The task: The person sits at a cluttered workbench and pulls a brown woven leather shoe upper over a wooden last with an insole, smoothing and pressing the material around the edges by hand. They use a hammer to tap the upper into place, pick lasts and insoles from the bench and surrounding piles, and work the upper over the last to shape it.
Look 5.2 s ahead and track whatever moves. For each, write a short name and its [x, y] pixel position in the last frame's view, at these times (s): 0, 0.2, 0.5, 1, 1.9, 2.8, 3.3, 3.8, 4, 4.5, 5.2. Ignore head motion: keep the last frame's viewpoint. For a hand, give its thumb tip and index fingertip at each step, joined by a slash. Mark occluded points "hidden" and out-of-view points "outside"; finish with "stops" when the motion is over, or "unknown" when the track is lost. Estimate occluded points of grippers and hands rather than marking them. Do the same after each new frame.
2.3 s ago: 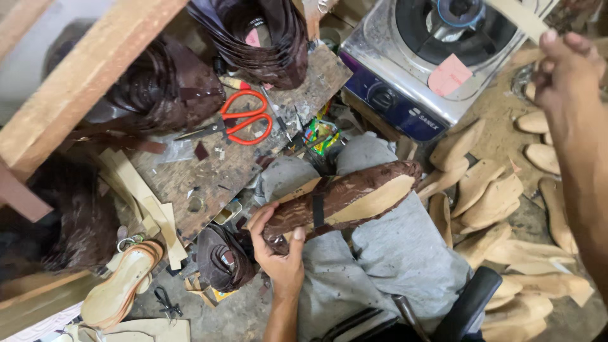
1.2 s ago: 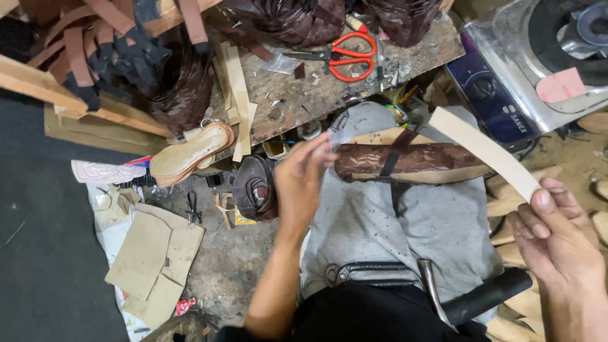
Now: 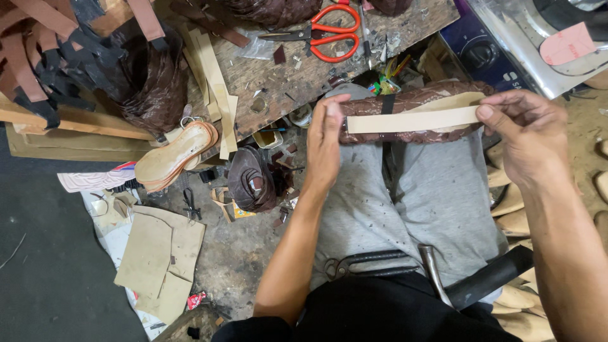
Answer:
beige cardboard strip: [413, 121] [414, 121] [409, 117] [421, 111] [403, 108] [412, 105] [400, 108] [411, 113] [425, 110] [405, 110] [422, 108]
black-handled cobbler hammer: [480, 283] [480, 283] [474, 290] [574, 248] [450, 143] [531, 141] [427, 147] [479, 211] [421, 148] [435, 144] [419, 141]
left hand: [339, 109]/[348, 100] [360, 118]/[347, 98] [356, 113]/[337, 92] [368, 101]/[349, 82] [360, 97]/[342, 78] [332, 92]/[338, 78] [327, 95]/[341, 81] [326, 99]/[341, 84] [352, 98]/[345, 83] [356, 99]/[342, 83] [339, 91]/[342, 79]
right hand: [483, 111]/[488, 107] [480, 107]/[492, 95] [488, 257]/[476, 231] [510, 264]/[537, 226] [425, 166]/[442, 150] [504, 161]/[499, 171] [401, 160]/[415, 163] [414, 181]/[419, 167] [409, 162]/[419, 161] [413, 171]/[428, 174] [398, 152]/[409, 137]

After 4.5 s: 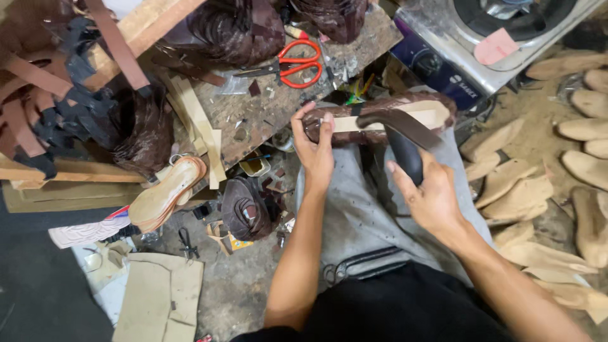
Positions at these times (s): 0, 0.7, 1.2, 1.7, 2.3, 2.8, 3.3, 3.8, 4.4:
brown leather shoe on wooden last: [378, 120] [385, 117] [377, 121] [373, 124] [371, 123] [370, 144] [359, 149] [394, 175] [375, 167]
beige cardboard strip: [375, 122] [389, 118] [371, 123] [376, 125] [370, 126] hidden hidden hidden hidden
black-handled cobbler hammer: [406, 147] [389, 146] [406, 148] [492, 172] [476, 159] [458, 273] stops
left hand: [330, 118]/[315, 106] [313, 114]/[314, 103] [330, 123]/[311, 110] [327, 127]/[308, 113] [321, 126]/[303, 112] [285, 138]/[303, 118] [271, 136]/[309, 131] [362, 191]/[358, 172] [316, 186]/[318, 176]
right hand: [392, 175]/[407, 175] [374, 159]/[381, 144] [389, 172]/[400, 163] [449, 169]/[448, 176] [458, 179]/[456, 189] [484, 203]/[496, 190] [392, 173]/[395, 123] [429, 175]/[442, 118] [435, 155]/[447, 129]

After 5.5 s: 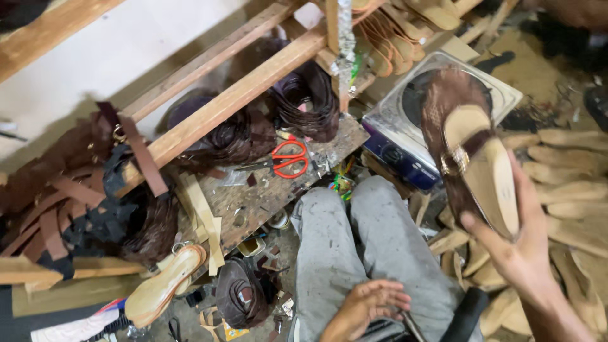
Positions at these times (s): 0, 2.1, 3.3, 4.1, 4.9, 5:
left hand: [389, 289]/[403, 285] [383, 270]/[393, 267] [363, 271]/[343, 231] [345, 274]/[334, 229] [342, 266]/[332, 237] [323, 261]/[313, 239]
right hand: [465, 219]/[507, 158] [435, 56]/[431, 46] [383, 253]/[386, 230] [375, 245]/[384, 211] [393, 239]/[395, 217] [407, 229]/[402, 218]

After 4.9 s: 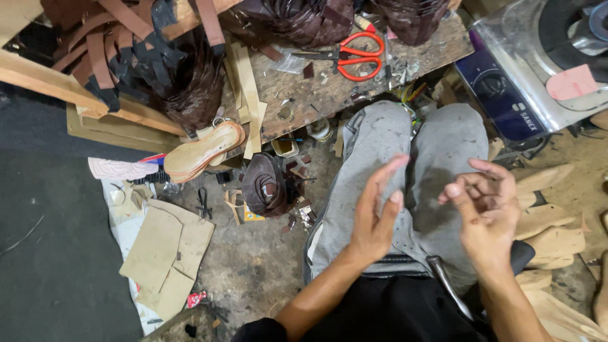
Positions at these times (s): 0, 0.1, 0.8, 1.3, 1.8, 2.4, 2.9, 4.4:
stack of tan insoles: [203, 151] [203, 151] [201, 152] [239, 189] [392, 164] [380, 165] [371, 132] outside
left hand: [396, 196]/[395, 163] [371, 185]/[367, 160] [164, 152]/[170, 151] [198, 179]/[215, 148] [380, 176]/[402, 147] [341, 161]/[389, 143] [376, 125]/[381, 105] [300, 5]/outside
right hand: [461, 187]/[475, 163] [482, 181]/[480, 168] [464, 177]/[467, 168] [457, 175]/[457, 165] [389, 232]/[411, 185] [389, 227]/[411, 188] [427, 202]/[448, 167] [453, 174]/[457, 160]

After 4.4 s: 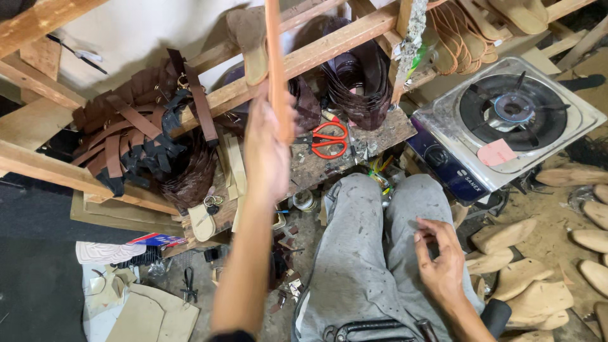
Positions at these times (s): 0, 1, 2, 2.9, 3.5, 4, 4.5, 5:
single tan and orange insole: [277, 71] [346, 238] [307, 250] [410, 255] [410, 242] [398, 199] [231, 57] hidden
left hand: [274, 116]/[267, 89] [322, 208]/[349, 197] [288, 221]/[315, 213] [418, 285]/[407, 218] [381, 274]/[370, 219] [376, 240]/[342, 194] [256, 95]/[231, 79] [278, 59]/[254, 40]
right hand: [418, 235]/[418, 221] [437, 277]/[442, 259] [465, 312]/[469, 307] [451, 331]/[445, 317] [481, 287]/[475, 282] [434, 239]/[430, 229] [415, 236]/[412, 227] [415, 239]/[411, 230]

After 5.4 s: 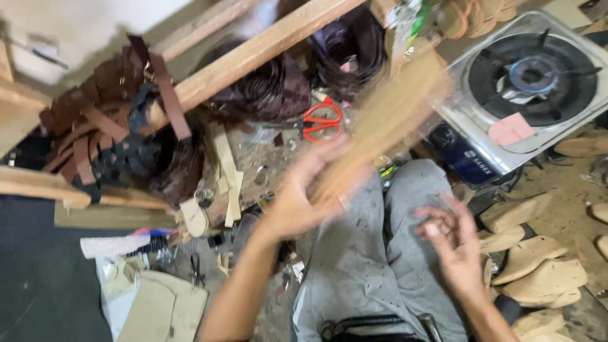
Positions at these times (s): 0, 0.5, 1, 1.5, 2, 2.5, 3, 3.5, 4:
stack of tan insoles: [385, 123] [429, 235] [422, 239] [418, 230] [418, 230] [415, 226] [365, 275] stops
stack of brown leather uppers: [176, 166] [176, 166] [176, 166] [176, 166] [173, 159] [169, 175] [179, 179] [166, 207] [225, 202]
left hand: [345, 200]/[344, 148] [385, 294]/[396, 249] [398, 296]/[391, 244] [308, 230]/[278, 197] [184, 179]/[156, 175] [186, 212]/[167, 211] [194, 206]/[168, 206] [190, 248]/[169, 249] [253, 274]/[234, 271]
right hand: [434, 229]/[439, 198] [464, 223]/[464, 182] [449, 217]/[459, 198] [446, 212]/[458, 192] [451, 212]/[462, 190] [447, 207]/[459, 187] [383, 221]/[391, 175] [246, 207]/[231, 204] [299, 190]/[293, 164]

